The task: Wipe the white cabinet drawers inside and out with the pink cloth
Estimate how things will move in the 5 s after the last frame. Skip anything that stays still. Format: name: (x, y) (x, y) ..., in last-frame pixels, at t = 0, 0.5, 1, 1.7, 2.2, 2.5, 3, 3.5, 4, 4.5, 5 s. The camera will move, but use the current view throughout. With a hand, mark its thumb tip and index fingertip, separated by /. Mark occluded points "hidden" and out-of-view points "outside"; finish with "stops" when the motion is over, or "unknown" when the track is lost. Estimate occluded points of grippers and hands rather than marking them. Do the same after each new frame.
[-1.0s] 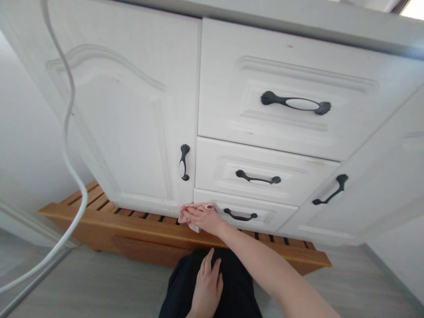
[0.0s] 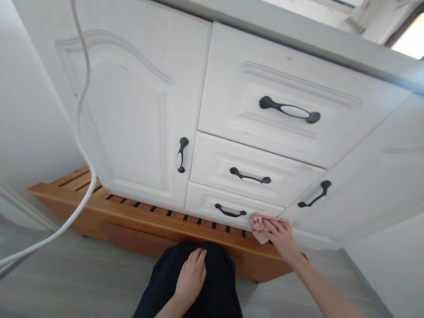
pink cloth: (260, 227) (191, 198) (196, 212) (254, 232) (258, 257) (257, 286) (257, 300) outside outside outside outside
left hand: (200, 264)/(206, 252) (199, 264)/(206, 251) (199, 262)/(206, 251) (199, 262)/(204, 252) (199, 266)/(203, 254) (239, 309)/(241, 285) (259, 305)/(253, 295) outside outside outside/(299, 308) outside
right hand: (269, 230)/(260, 229) (198, 202)/(189, 194) (203, 215)/(192, 211) (261, 235)/(247, 231) (263, 274)/(261, 251) (270, 311)/(259, 281) outside/(259, 288) outside outside outside outside

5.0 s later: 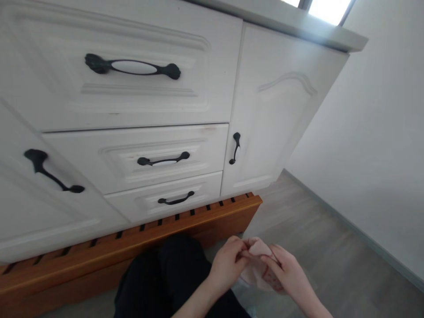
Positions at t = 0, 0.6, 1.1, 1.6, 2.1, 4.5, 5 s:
pink cloth: (258, 265) (264, 268) (262, 249) (259, 256) (258, 256) hidden hidden
left hand: (246, 262)/(248, 260) (260, 266)/(249, 264) (262, 246)/(260, 236) (256, 272)/(261, 239) (242, 236)/(251, 241) (243, 275)/(241, 260) (242, 288)/(243, 267)
right hand: (262, 254)/(266, 262) (272, 241)/(271, 244) (285, 249)/(261, 256) (284, 250)/(263, 251) (277, 247)/(261, 244) unknown

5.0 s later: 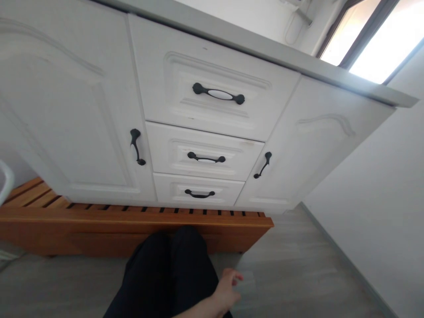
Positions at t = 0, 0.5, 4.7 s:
pink cloth: hidden (274, 297) (266, 283)
left hand: (237, 304)/(242, 283) (242, 284)/(239, 280) (262, 278)/(259, 270)

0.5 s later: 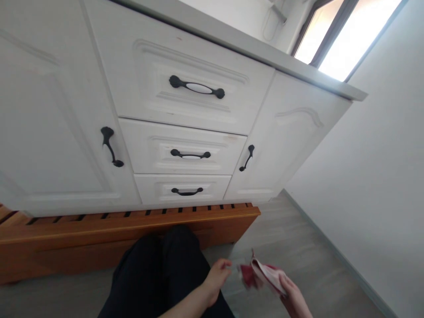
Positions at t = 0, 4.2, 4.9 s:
pink cloth: (264, 276) (255, 264) (267, 268)
left hand: (235, 269)/(232, 267) (251, 260)/(248, 254) (255, 250)/(257, 247)
right hand: (278, 272)/(270, 270) (276, 263)/(271, 248) (288, 285)/(288, 240)

